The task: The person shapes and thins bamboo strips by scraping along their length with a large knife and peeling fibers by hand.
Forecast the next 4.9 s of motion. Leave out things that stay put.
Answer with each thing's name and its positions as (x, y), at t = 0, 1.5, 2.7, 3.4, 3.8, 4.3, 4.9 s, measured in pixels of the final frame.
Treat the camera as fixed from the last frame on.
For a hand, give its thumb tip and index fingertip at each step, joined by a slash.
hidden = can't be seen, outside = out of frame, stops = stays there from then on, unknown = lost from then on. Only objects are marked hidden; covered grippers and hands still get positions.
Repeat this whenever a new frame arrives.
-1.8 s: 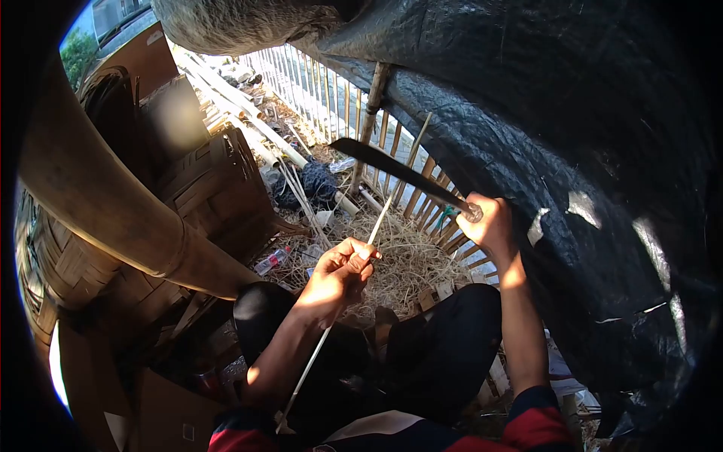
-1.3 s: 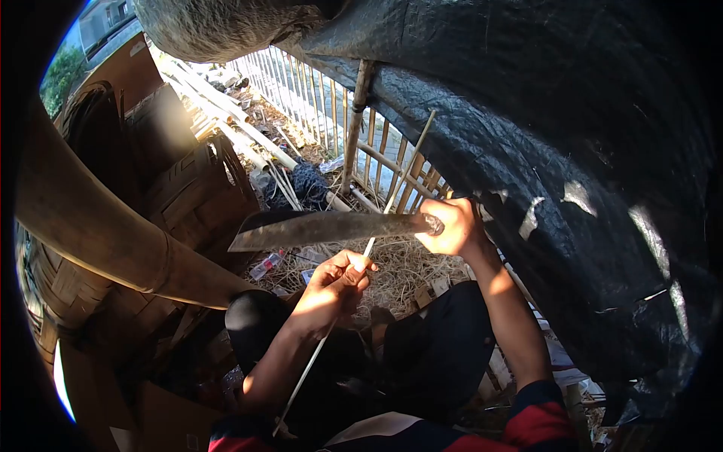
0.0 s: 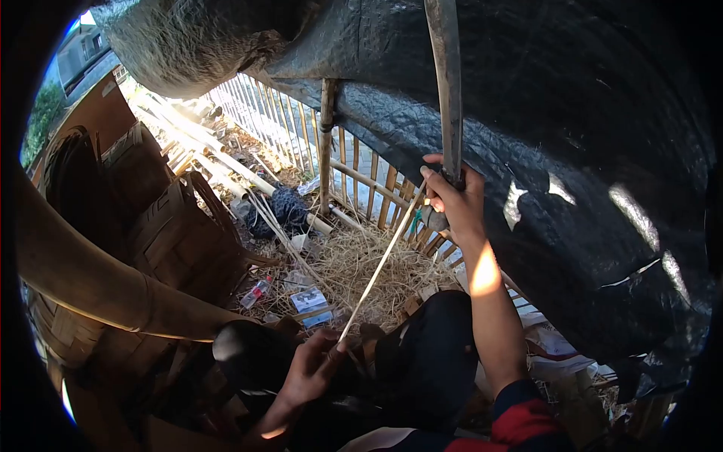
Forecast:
large machete knife: (451, 96) (381, 102) (239, 179) (261, 179) (246, 206) (279, 181) (265, 199)
thin bamboo strip: (390, 249) (239, 223) (272, 305) (279, 285) (284, 292) (300, 274) (302, 277)
left hand: (343, 346)/(345, 343) (256, 157)/(265, 168) (280, 331)/(264, 311) (288, 404)/(298, 389) (291, 356)/(301, 373) (309, 384)/(320, 400) (324, 378)/(333, 392)
right hand: (424, 173)/(426, 161) (387, 214)/(388, 196) (260, 248)/(263, 243) (277, 238)/(280, 226) (276, 254)/(281, 244) (295, 232)/(298, 223) (291, 243)/(294, 235)

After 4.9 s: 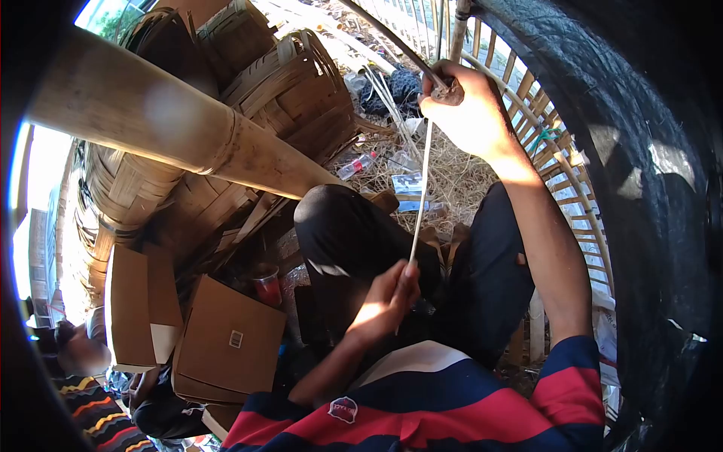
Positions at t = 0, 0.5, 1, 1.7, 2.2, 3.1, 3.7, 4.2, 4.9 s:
large machete knife: (401, 45) (393, 56) (434, 93) (369, 156) (376, 151) (384, 121) (388, 137) (377, 155) (392, 103)
thin bamboo strip: (428, 141) (427, 146) (400, 132) (399, 109) (408, 105) (404, 106) (399, 108) (400, 106) (411, 119)
left hand: (412, 267)/(414, 287) (415, 221)/(423, 246) (391, 249)/(398, 265) (395, 229)/(401, 240) (395, 229)/(400, 242) (393, 225)/(403, 243) (390, 224)/(400, 240) (391, 222)/(400, 237) (392, 250)/(399, 262)
right hand: (425, 100)/(429, 92) (426, 109)/(431, 100) (433, 115)/(436, 89) (464, 158)/(465, 136) (466, 152)/(471, 137) (470, 144)/(479, 131) (471, 148)/(481, 135) (466, 156)/(471, 142) (483, 130)/(492, 120)

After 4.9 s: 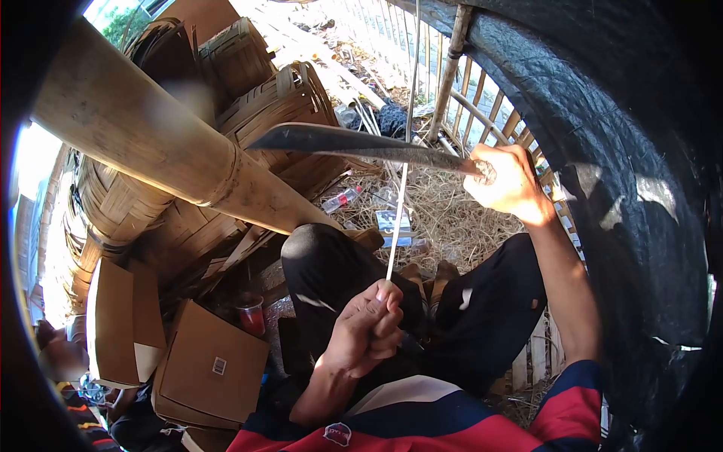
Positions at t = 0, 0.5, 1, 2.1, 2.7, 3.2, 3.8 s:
large machete knife: (386, 149) (371, 199) (374, 239) (369, 208) (402, 108) (371, 202) (378, 208)
thin bamboo strip: (406, 169) (405, 165) (414, 167) hidden (418, 173) (402, 163) (397, 158)
right hand: (471, 178)/(480, 169) (460, 201)/(464, 185) (455, 218)/(460, 200) (460, 203)/(466, 191) (472, 154)/(480, 151) (455, 200)/(459, 185) (455, 209)/(464, 194)

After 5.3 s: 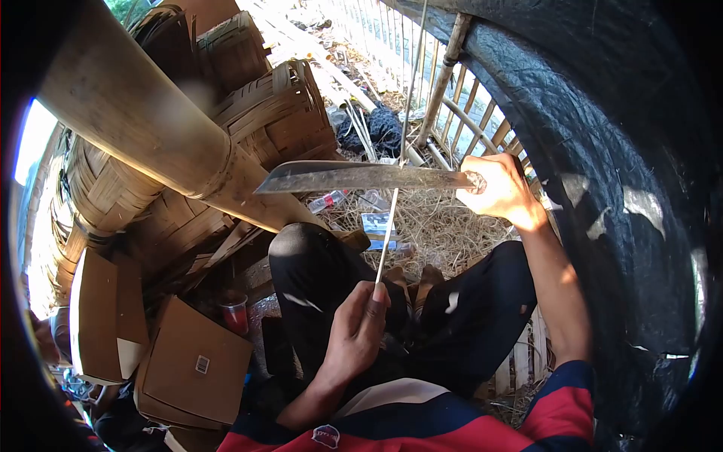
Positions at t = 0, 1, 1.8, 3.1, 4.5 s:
large machete knife: (384, 177) (389, 232) (383, 206) (392, 163) (386, 104)
thin bamboo strip: (401, 167) (434, 174) (427, 175) (422, 180) (429, 185)
left hand: (381, 288)/(387, 303) (393, 299)/(395, 312) (385, 301)/(391, 318) (384, 313)/(385, 324) (415, 223)/(422, 236)
right hand: (461, 199)/(468, 185) (461, 215)/(469, 196) (462, 202)/(471, 193) (466, 187)/(475, 182) (433, 191)/(435, 190)

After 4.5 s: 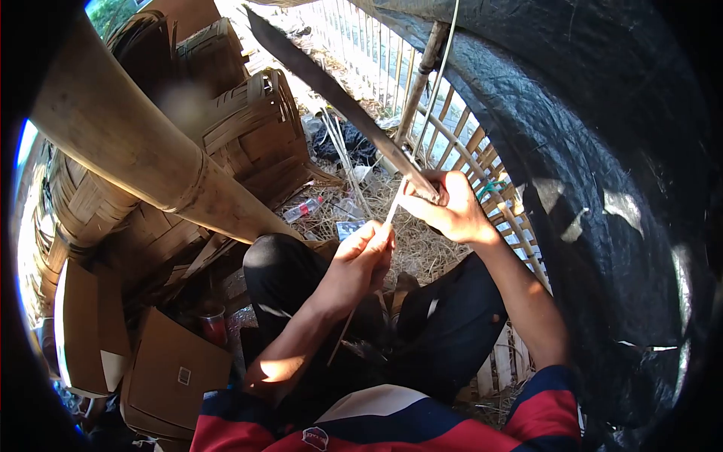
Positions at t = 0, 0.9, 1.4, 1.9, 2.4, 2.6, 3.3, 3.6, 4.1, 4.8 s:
large machete knife: (356, 115) (345, 229) (379, 161) (349, 236) (364, 225) (383, 204) (453, 128) (392, 218) (402, 193) (404, 187)
thin bamboo strip: (399, 195) (386, 200) (391, 201) (395, 208) (390, 205) (385, 206) (398, 220) (411, 218) (397, 220) (402, 227)
left hand: (385, 233)/(393, 246) (374, 227)/(376, 244) (378, 238)/(381, 248) (384, 240)/(389, 249) (379, 238)/(380, 249) (378, 238)/(377, 249) (385, 249)/(384, 266) (397, 250)/(395, 264) (390, 246)/(388, 261) (390, 256)/(389, 273)
right hand: (402, 201)/(405, 200) (410, 219)/(410, 199) (446, 191)/(452, 176) (412, 228)/(415, 208) (433, 216)/(436, 196) (445, 201)/(451, 190) (489, 178)/(496, 178) (452, 217)/(459, 204) (457, 199)/(466, 192) (461, 200)/(468, 193)

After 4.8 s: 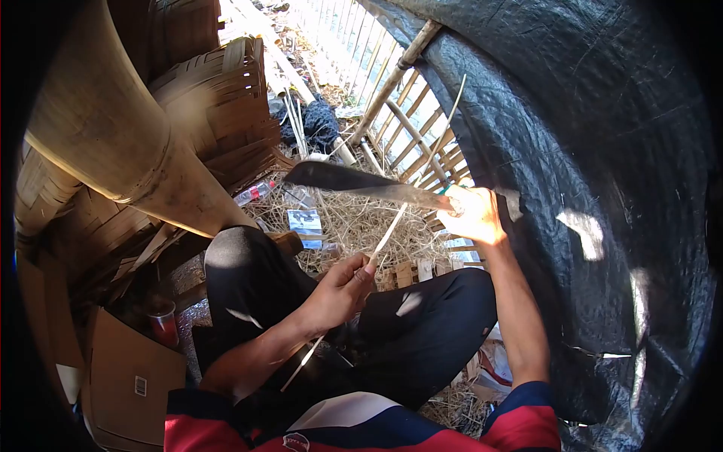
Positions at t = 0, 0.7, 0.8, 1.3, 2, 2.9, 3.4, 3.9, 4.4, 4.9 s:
large machete knife: (384, 188) (405, 176) (418, 168) (382, 195) (397, 176) (399, 148) (470, 134) (470, 114) (321, 270) (326, 286)
thin bamboo strip: (387, 233) (395, 246) (397, 247) (398, 252) (364, 263) (359, 256) (308, 264) (345, 235) (374, 225) (370, 229)
left hand: (373, 263)/(371, 281) (379, 268)/(377, 287) (382, 270)/(378, 289) (368, 301)/(366, 315) (307, 365)/(303, 375) (288, 401)/(286, 410) (252, 404)/(254, 413) (317, 316)/(318, 322) (354, 286)/(359, 300) (355, 280)/(363, 291)
right hand: (443, 208)/(451, 201) (454, 203)/(464, 200) (460, 203)/(471, 201) (443, 210)/(453, 202) (452, 197)/(460, 190) (449, 179)/(456, 168) (481, 181)/(495, 176) (476, 182)/(480, 190) (397, 254)/(405, 236) (388, 259)/(401, 244)

